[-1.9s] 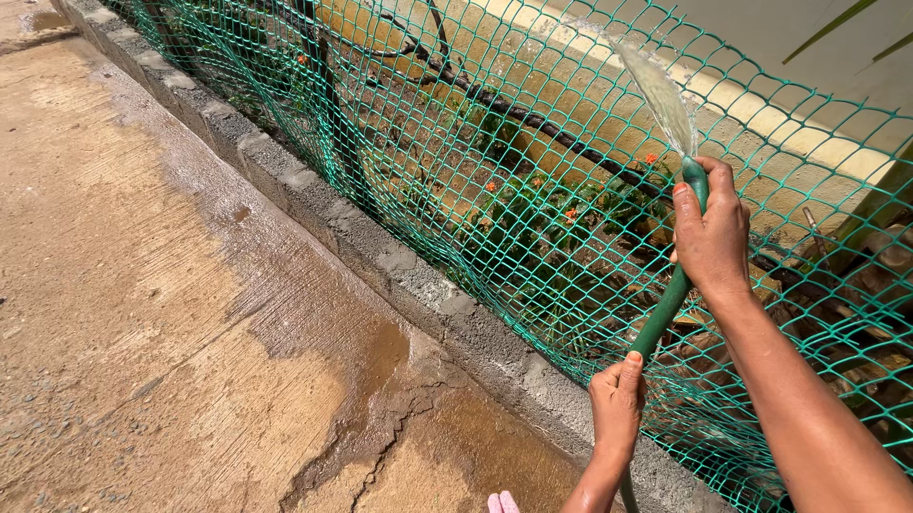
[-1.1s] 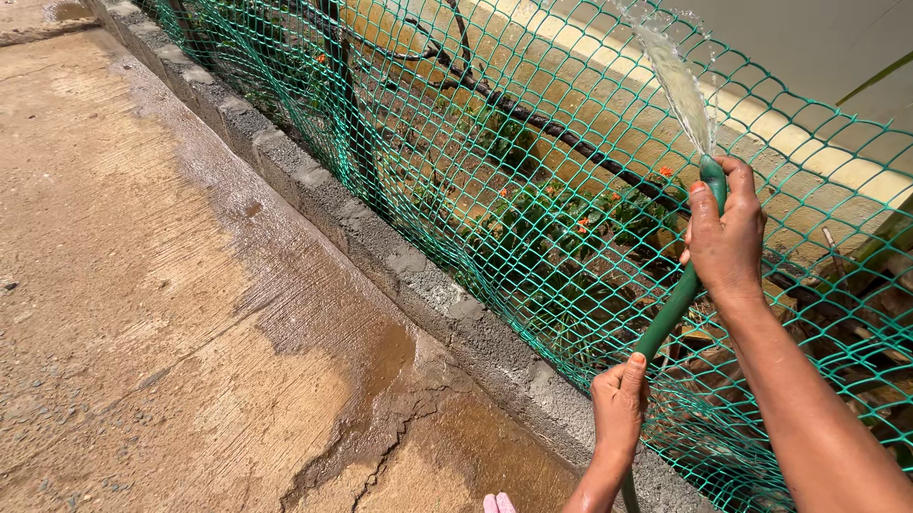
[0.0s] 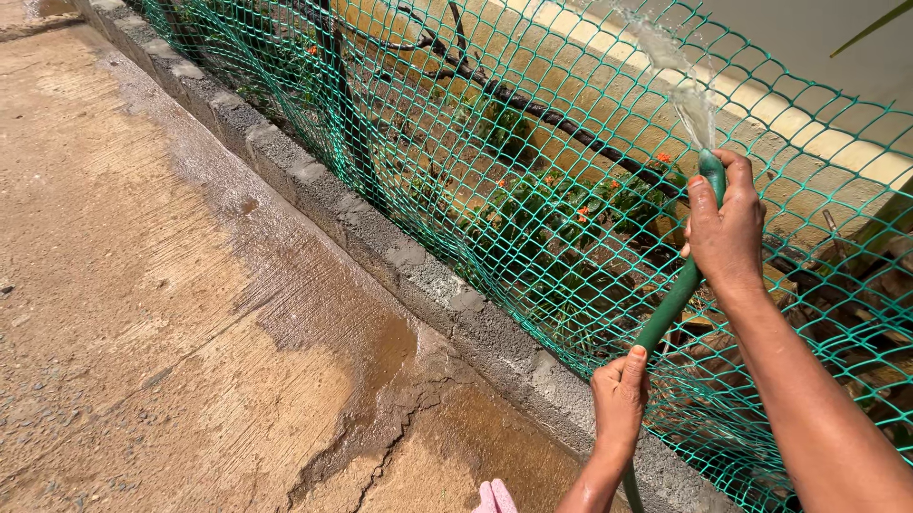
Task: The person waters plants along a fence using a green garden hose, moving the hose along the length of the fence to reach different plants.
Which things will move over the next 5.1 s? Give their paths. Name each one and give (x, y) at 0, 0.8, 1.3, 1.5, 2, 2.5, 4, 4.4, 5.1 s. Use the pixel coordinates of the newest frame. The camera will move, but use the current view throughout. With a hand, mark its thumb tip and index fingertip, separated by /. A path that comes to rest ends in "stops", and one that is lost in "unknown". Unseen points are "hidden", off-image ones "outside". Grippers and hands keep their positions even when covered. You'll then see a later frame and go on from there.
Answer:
right hand: (693, 182)/(708, 158) (704, 188)/(720, 163) (712, 189)/(728, 164) (719, 186)/(736, 163) (715, 183)/(736, 159) (713, 187)/(730, 161) (676, 186)/(689, 166) (681, 190)/(694, 172) (686, 180)/(700, 161)

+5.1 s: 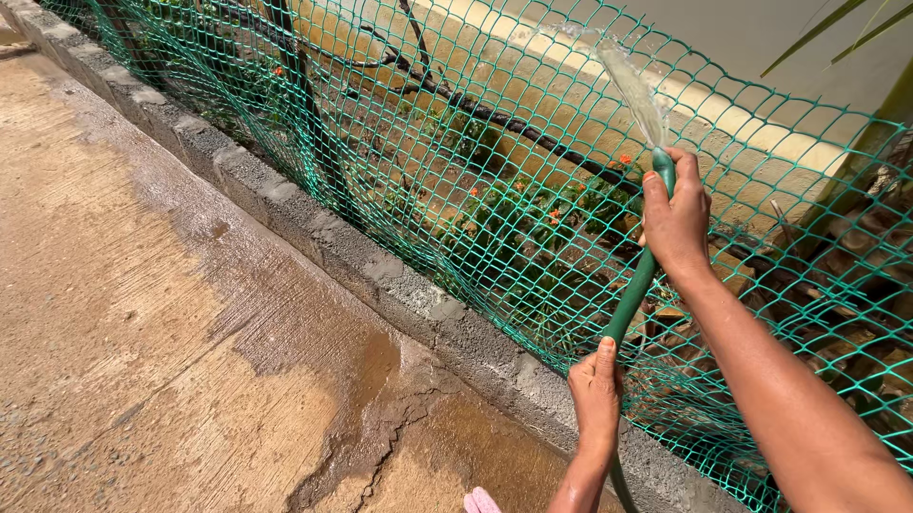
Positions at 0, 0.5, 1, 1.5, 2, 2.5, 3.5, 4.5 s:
green garden hose: (626, 308) (625, 317) (623, 321) (625, 326) (625, 327) (624, 323) (627, 319) (635, 311)
left hand: (604, 342)/(613, 382) (600, 348)/(608, 387) (597, 350)/(605, 390) (596, 355)/(602, 394) (595, 358)/(603, 396) (596, 353)/(600, 392) (601, 347)/(607, 387) (608, 342)/(615, 384)
right hand: (649, 176)/(661, 156) (655, 179)/(668, 160) (655, 187)/(668, 167) (659, 192)/(671, 170) (663, 195)/(679, 175) (651, 196)/(670, 169) (651, 192)/(668, 167) (658, 188)/(678, 159)

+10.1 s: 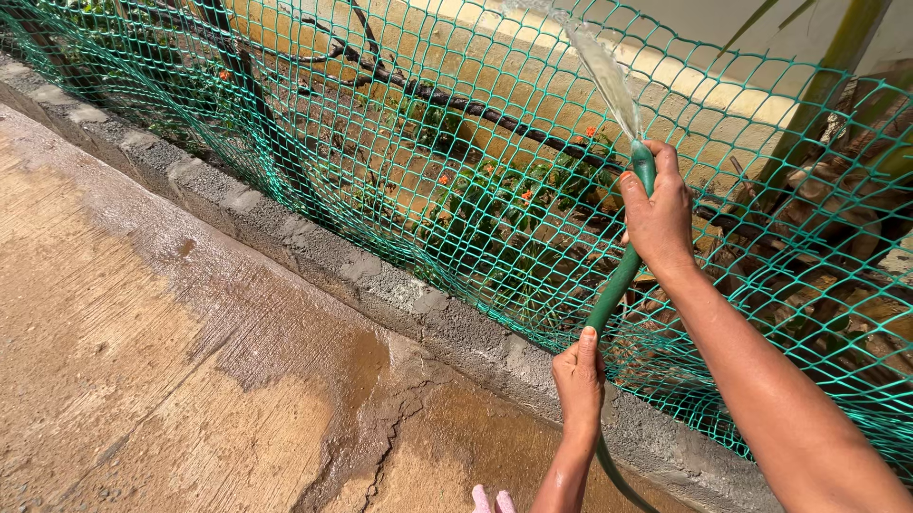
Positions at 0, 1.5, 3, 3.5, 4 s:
green garden hose: (609, 298) (602, 296) (566, 297) stops
left hand: (586, 332)/(597, 370) (579, 329)/(592, 367) (553, 326)/(571, 361) stops
right hand: (625, 177)/(641, 147) (613, 172)/(627, 146) (541, 176)/(550, 140) (527, 178)/(533, 145) (545, 174)/(554, 142)

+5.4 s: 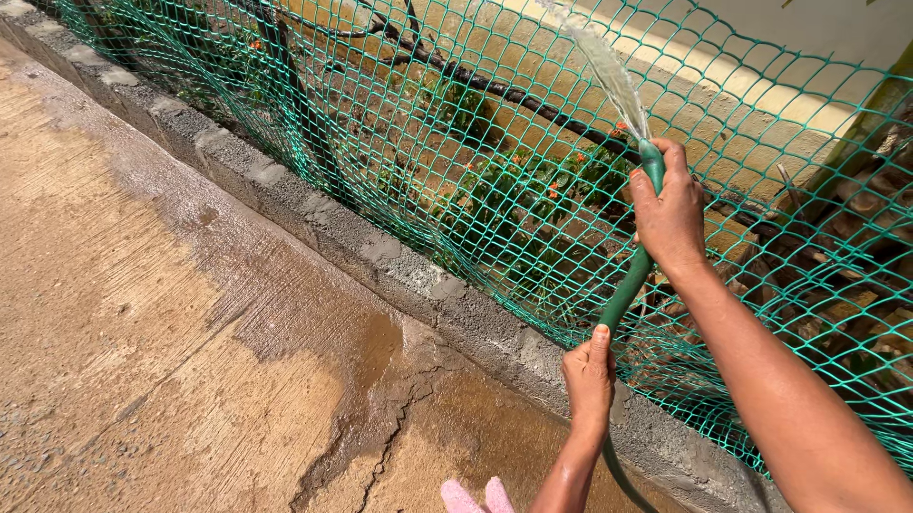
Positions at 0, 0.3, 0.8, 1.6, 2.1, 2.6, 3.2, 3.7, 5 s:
right hand: (635, 173)/(649, 148) (641, 175)/(657, 147) (648, 175)/(665, 150) (657, 176)/(675, 149) (656, 177)/(676, 151) (656, 176)/(674, 149) (657, 172)/(676, 144) stops

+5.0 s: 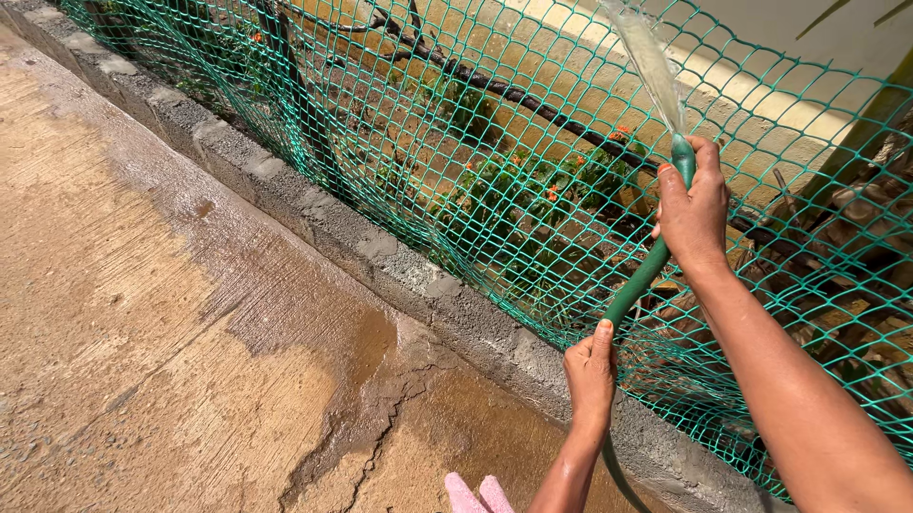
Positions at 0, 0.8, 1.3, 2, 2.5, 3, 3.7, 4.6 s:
green garden hose: (632, 289) (606, 288) (557, 268) (507, 262) (484, 285) (473, 262) (530, 62) (581, 57)
left hand: (603, 324)/(608, 364) (586, 323)/(598, 362) (540, 303)/(559, 340) (493, 304)/(516, 335) (465, 329)/(484, 365) (464, 305)/(486, 333) (535, 118)/(575, 145) (576, 93)/(603, 135)
right hand: (663, 169)/(680, 145) (614, 164)/(621, 141) (548, 128)/(557, 102) (491, 115)/(495, 88) (479, 161)/(477, 141) (457, 141)/(452, 130) outside outside

